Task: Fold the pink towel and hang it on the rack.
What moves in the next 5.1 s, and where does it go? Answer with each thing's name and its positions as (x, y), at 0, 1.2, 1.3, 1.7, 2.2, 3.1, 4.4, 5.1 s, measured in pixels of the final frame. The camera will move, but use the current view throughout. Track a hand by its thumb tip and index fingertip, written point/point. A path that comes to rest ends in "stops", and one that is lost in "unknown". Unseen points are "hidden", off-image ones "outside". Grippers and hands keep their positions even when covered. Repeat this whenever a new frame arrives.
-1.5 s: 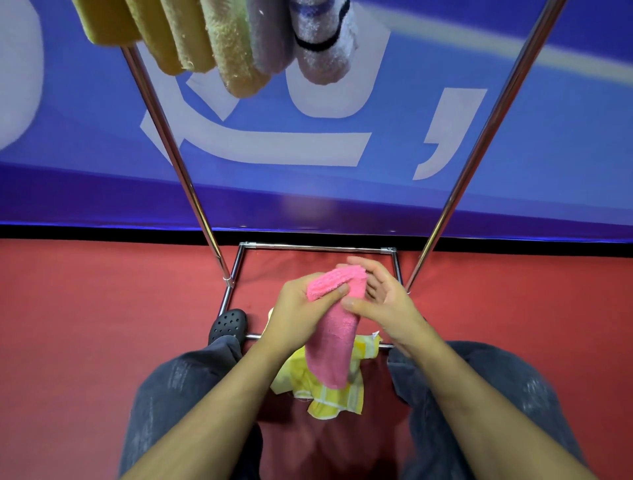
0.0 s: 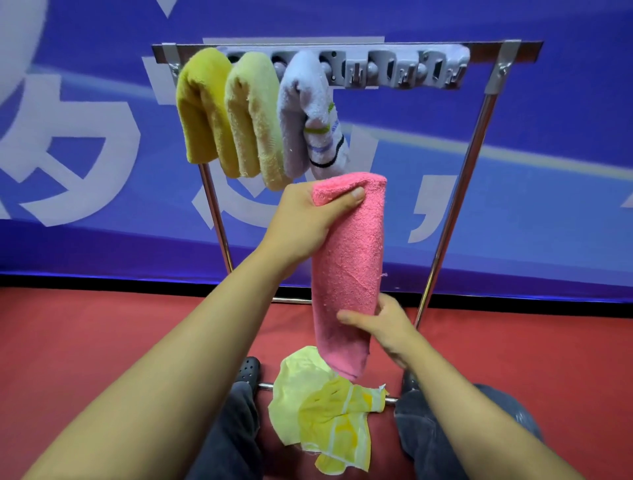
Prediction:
pink towel: (347, 272) (350, 308) (350, 301) (353, 292) (348, 304) (343, 320) (374, 195) (379, 62)
left hand: (358, 192)/(359, 182) (313, 220)/(345, 242) (315, 217)/(359, 245) (338, 239)/(363, 251) (357, 283)/(352, 274) (357, 309)/(354, 289) (357, 176)/(368, 187) (338, 49)/(346, 75)
right hand: (335, 323)/(341, 304) (354, 251)/(343, 204) (357, 243)/(345, 201) (357, 238)/(350, 203) (347, 247)/(342, 218) (333, 260)/(343, 265) (382, 178)/(371, 178) (410, 51)/(392, 45)

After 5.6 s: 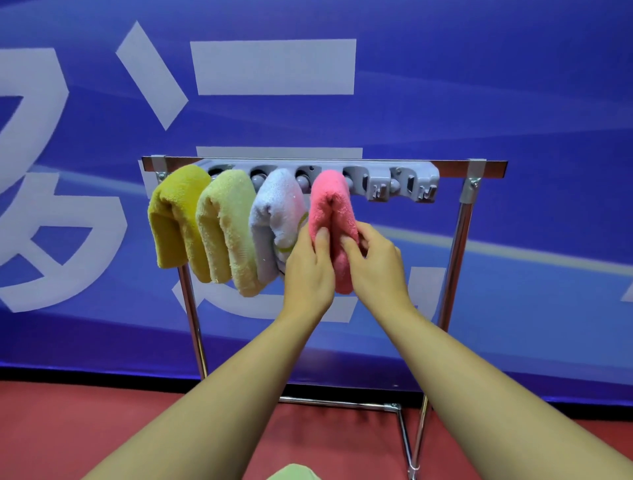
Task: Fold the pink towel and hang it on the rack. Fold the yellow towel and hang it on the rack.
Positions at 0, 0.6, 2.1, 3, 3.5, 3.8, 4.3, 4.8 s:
yellow towel with patterned white-striped band: outside outside outside outside outside outside outside (276, 474)
left hand: (319, 228)/(328, 225) (335, 354)/(326, 335) outside (314, 440)/(300, 410) (367, 461)/(367, 435) (345, 399)/(352, 389) (292, 376)/(309, 382) (259, 366)/(268, 373)
right hand: (347, 238)/(340, 228) (354, 368)/(360, 348) outside (360, 375)/(371, 376) (297, 324)/(305, 322) (329, 323)/(334, 295) (348, 400)/(346, 391) (368, 372)/(367, 362)

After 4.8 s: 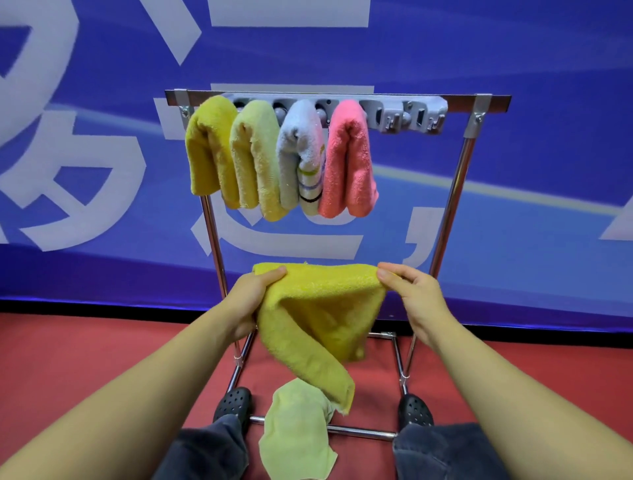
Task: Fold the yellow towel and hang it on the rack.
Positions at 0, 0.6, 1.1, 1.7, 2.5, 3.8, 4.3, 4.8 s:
yellow towel with patterned white-striped band: (318, 317) (355, 311) (347, 303) (333, 340) (325, 350) (327, 351) (325, 344) (323, 343)
left hand: (289, 270)/(295, 278) (266, 270)/(267, 258) (264, 268)/(265, 264) (270, 322)/(268, 311) (272, 335)/(269, 324) (268, 327)/(265, 326) (265, 315)/(266, 314) (261, 311)/(259, 315)
right hand: (378, 275)/(377, 268) (404, 282)/(393, 291) (409, 269)/(405, 263) (395, 314)/(396, 303) (385, 327)/(387, 317) (389, 331)/(389, 329) (393, 320)/(397, 323) (395, 316)/(393, 315)

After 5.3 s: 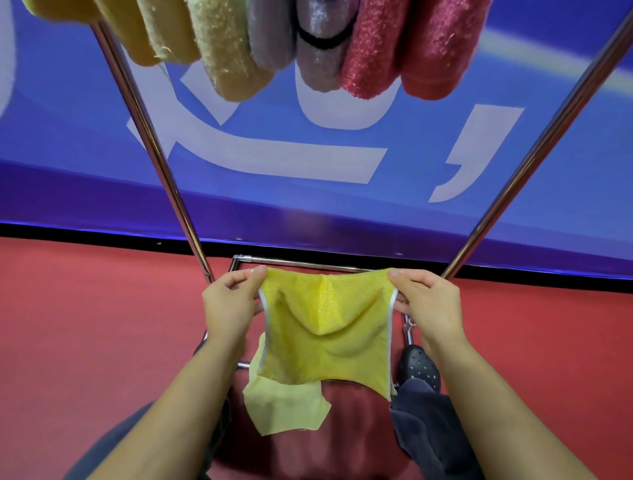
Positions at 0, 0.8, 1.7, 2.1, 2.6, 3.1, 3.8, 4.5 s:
yellow towel with patterned white-striped band: (326, 329) (320, 318) (329, 294) (334, 299) (342, 298) (334, 299) (355, 307) (340, 315)
left hand: (262, 269)/(262, 276) (319, 273)/(319, 274) (303, 285)/(301, 262) (315, 302)/(310, 285) (306, 290)/(296, 277) (310, 278)/(301, 262) (324, 314)/(342, 282) (316, 323)/(328, 284)
right hand: (392, 275)/(391, 275) (325, 272)/(325, 271) (352, 259)/(347, 261) (363, 257)/(357, 257) (385, 253)/(381, 256) (390, 252)/(386, 255) (393, 258)/(388, 260) (363, 272)/(359, 275)

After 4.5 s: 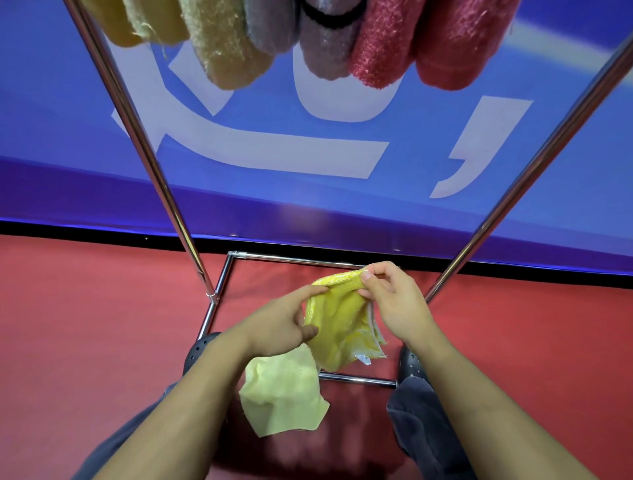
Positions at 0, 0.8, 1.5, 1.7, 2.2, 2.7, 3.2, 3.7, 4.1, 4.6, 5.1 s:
yellow towel with patterned white-striped band: (342, 319) (312, 327) (315, 332) (321, 334) (326, 321) (322, 314) (321, 312) (329, 325) (305, 294) (311, 285) (321, 290)
left hand: (317, 327)/(329, 286) (310, 309)/(306, 281) (299, 302)/(308, 281) (298, 303)/(308, 283) (323, 285)/(308, 283) (327, 276)/(310, 237) (331, 274)/(335, 259) (340, 281)/(345, 269) (312, 235)/(313, 222) (320, 210)/(320, 195) (329, 222)/(330, 219)
right hand: (366, 274)/(361, 276) (326, 304)/(326, 302) (315, 326)/(325, 307) (320, 313)/(329, 303) (342, 282)/(353, 273) (350, 269)/(354, 259) (337, 278)/(348, 255) (317, 309)/(319, 290) (296, 338)/(303, 328) (306, 370)/(301, 349) (316, 346)/(313, 329)

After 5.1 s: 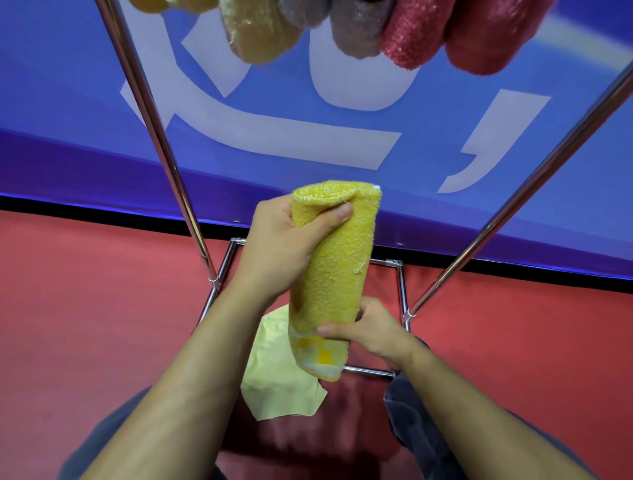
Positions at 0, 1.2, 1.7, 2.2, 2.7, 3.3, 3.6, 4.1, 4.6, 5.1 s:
yellow towel with patterned white-striped band: (331, 277) (356, 338) (366, 320) (361, 320) (356, 318) (341, 333) (350, 327) (368, 320) (333, 275) (383, 266)
left hand: (345, 208)/(347, 204) (308, 270)/(298, 261) (330, 238)/(378, 266) (378, 279)/(377, 276) (365, 281)/(365, 277) (366, 303)/(366, 296) (372, 325)/(374, 308) (382, 318)/(384, 309) (344, 282)/(340, 263) (371, 250)/(380, 239)
right hand: (322, 333)/(319, 316) (349, 303)/(344, 241) (383, 270)/(372, 227) (358, 272)/(369, 226) (361, 260)/(363, 235) (349, 279)/(351, 281) (362, 266)/(362, 272) (381, 258)/(376, 263) (345, 270)/(339, 267) (391, 255)/(377, 258)

